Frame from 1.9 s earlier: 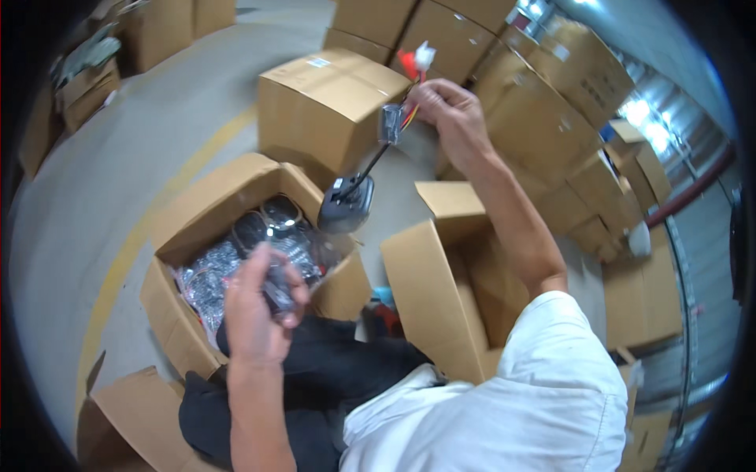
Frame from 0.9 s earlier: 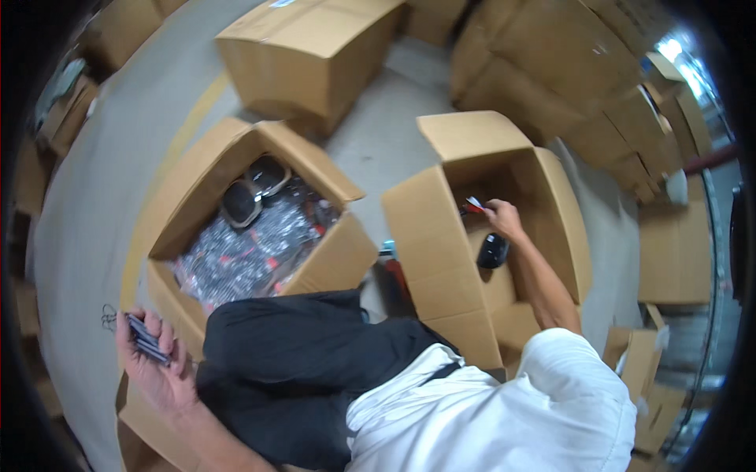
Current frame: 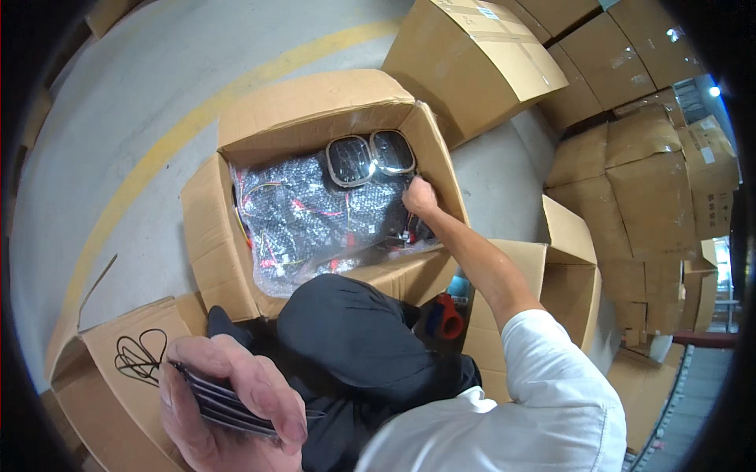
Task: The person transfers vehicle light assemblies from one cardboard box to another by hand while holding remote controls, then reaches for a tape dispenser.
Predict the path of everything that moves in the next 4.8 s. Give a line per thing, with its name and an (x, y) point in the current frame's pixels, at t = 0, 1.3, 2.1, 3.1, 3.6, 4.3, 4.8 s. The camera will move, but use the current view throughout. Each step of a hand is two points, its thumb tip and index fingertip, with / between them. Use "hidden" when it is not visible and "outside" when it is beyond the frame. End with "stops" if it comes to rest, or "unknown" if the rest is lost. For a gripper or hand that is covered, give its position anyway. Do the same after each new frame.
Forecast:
bundle of black tags with string loops: (230, 404) (217, 417) hidden (206, 435) (205, 428) (260, 375) (300, 349)
black vehicle light with wires: (392, 151) (389, 89) (381, 85) (364, 90) (376, 107) (375, 173) (372, 249)
black vehicle light with wires: (350, 160) (342, 178) (396, 227) (382, 195) (404, 228) (416, 186) (416, 186)
left hand: (150, 363)/(202, 343) (143, 368)/(192, 367) unknown
right hand: (409, 191)/(414, 189) (462, 60)/(450, 72) outside (459, 5)/(461, 29) (454, 30)/(457, 51) (397, 201)/(403, 201) (408, 221)/(405, 225)

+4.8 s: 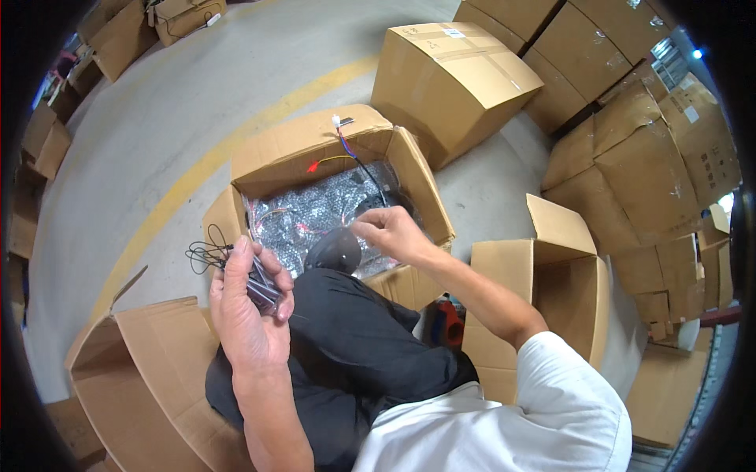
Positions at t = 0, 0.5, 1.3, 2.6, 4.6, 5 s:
bundle of black tags with string loops: (260, 283) (246, 298) (370, 277) (420, 285) (414, 286) (430, 276)
black vehicle light with wires: (334, 254) (393, 191) (107, 327) hidden hidden hidden
bubble wrap sheet: (317, 215) (317, 215) (317, 215) (317, 215) (315, 238) (330, 192)
left hand: (239, 242)/(254, 252) (220, 257)/(238, 264) (397, 275)/(400, 288) (436, 282)/(439, 301) (434, 282)/(434, 301) (444, 291)/(441, 299)
right hand: (357, 228)/(359, 235) (416, 156)/(405, 156) (66, 271)/(76, 246) (361, 172)/(374, 177) (354, 231)/(354, 230) (350, 102)/(349, 107)

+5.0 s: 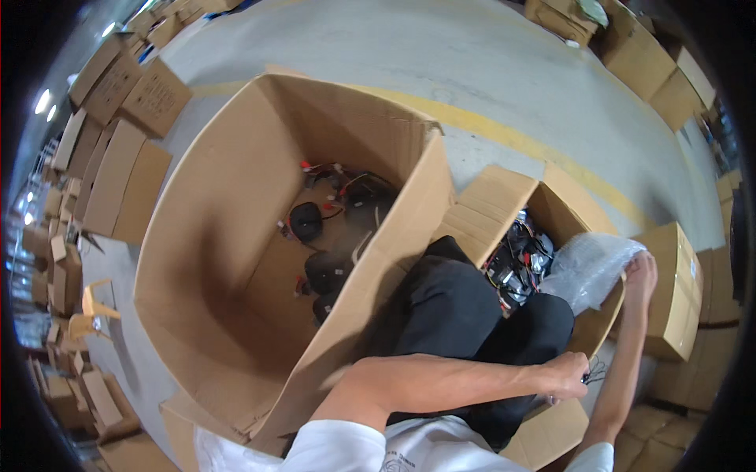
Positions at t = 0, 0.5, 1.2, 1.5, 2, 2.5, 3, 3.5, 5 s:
bundle of black tags with string loops: (586, 376) (592, 346) (599, 269) (606, 261) (583, 239) (573, 234) (562, 232) (555, 239) (570, 183)
bubble wrap sheet: (587, 269) (116, 362) hidden hidden hidden hidden hidden hidden hidden
black vehicle light with wires: hidden hidden (586, 293) (586, 293) (586, 293) (586, 283) (582, 289) (586, 277) (570, 275)
left hand: (581, 390)/(572, 391) (510, 359)/(514, 356) (622, 231)/(621, 245) (626, 222)/(624, 235) (600, 216)/(593, 226) (592, 210)/(584, 220) (587, 206)/(577, 214) (584, 218)/(574, 226) (597, 191)/(587, 183)
right hand: (646, 251)/(643, 252) (206, 471)/(189, 469) (664, 335)/(655, 329) (563, 342)/(562, 342) (570, 291)/(575, 279) (584, 288)/(585, 284) (625, 281)/(621, 282) (634, 267)/(628, 268) (624, 257)/(610, 259)

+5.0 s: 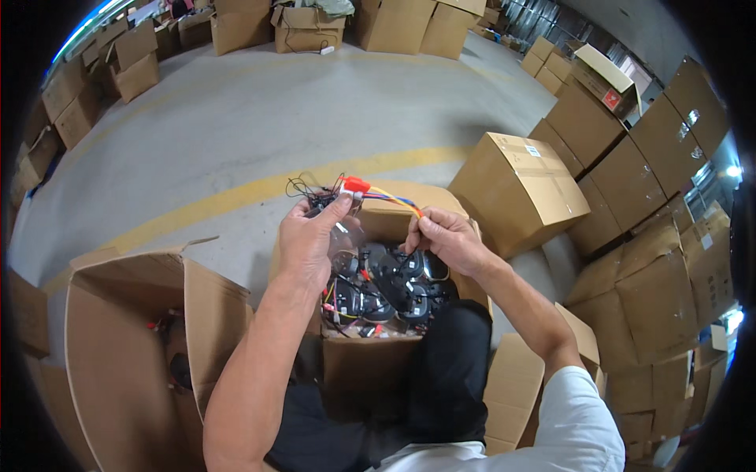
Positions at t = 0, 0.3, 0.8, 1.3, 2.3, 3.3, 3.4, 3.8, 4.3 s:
bundle of black tags with string loops: (320, 208) (305, 201) (284, 204) (289, 198) (306, 213) (365, 270) (404, 290) (426, 272) hidden
black vehicle light with wires: (390, 274) (377, 279) (381, 285) (390, 293) (409, 266) (360, 220) (360, 196) (138, 272) (144, 389)
left hand: (347, 194)/(339, 193) (338, 192)/(331, 192) (314, 191)/(303, 196) (314, 187)/(304, 191) (321, 188)/(315, 193) (387, 239)/(385, 244) (426, 264)/(417, 272) (447, 287)/(443, 286) (364, 292)/(362, 283)
right hand: (425, 220)/(413, 233) (382, 230)/(374, 250) (357, 240)/(358, 232) (374, 260)/(370, 257) (414, 208)/(412, 225) (368, 173)/(365, 180) (358, 127)/(353, 142) unknown

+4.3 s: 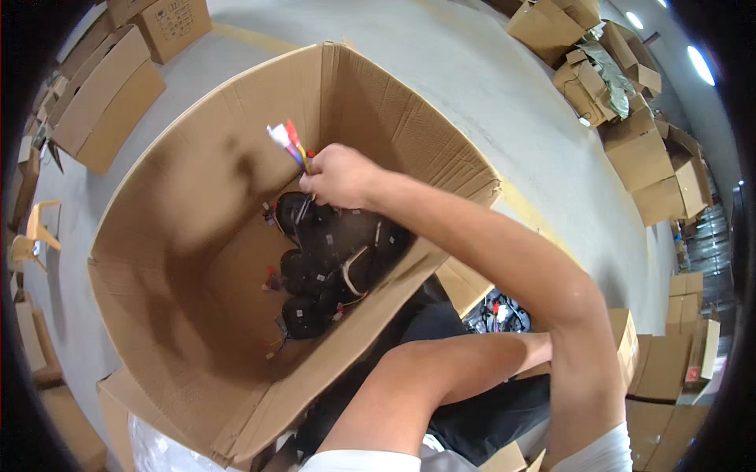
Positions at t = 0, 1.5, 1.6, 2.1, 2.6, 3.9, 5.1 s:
bundle of black tags with string loops: hidden (567, 305) (567, 306) (564, 303) (566, 301) (570, 306) (560, 286)
black vehicle light with wires: hidden (481, 347) (485, 349) (488, 352) (492, 351) (567, 369) outside
left hand: (566, 354)/(562, 345) (581, 314)/(570, 306) (580, 315)/(570, 307) (578, 312)/(567, 303) (579, 310)/(568, 303) (579, 314)/(570, 307) (579, 285)/(573, 283)
right hand: (305, 185)/(316, 190) (499, 359)/(505, 358) (501, 360)/(506, 359) (516, 347)/(514, 349) (543, 348)/(535, 346) (633, 376)/(633, 365) outside

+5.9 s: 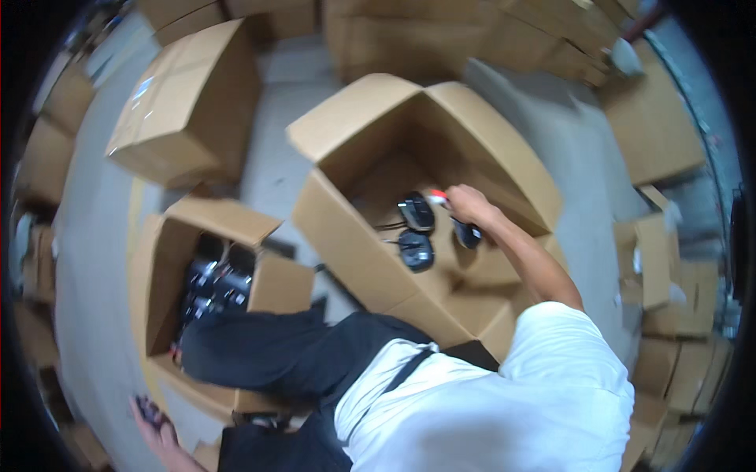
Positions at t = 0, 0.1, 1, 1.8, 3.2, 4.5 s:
bundle of black tags with string loops: (150, 412) (151, 392) (150, 405) (150, 415) hidden (155, 397)
black vehicle light with wires: (198, 321) (198, 321) (198, 321) (195, 323) outside hidden
left hand: (133, 399)/(139, 397) (134, 379)/(141, 378) (133, 394)/(144, 394) (134, 403)/(144, 401) (213, 376)/(210, 358) (153, 386)/(159, 391)
right hand: (448, 205)/(455, 204) (454, 219)/(461, 218) (234, 290)/(232, 281) (204, 292)/(207, 284) outside (207, 287)/(200, 285)

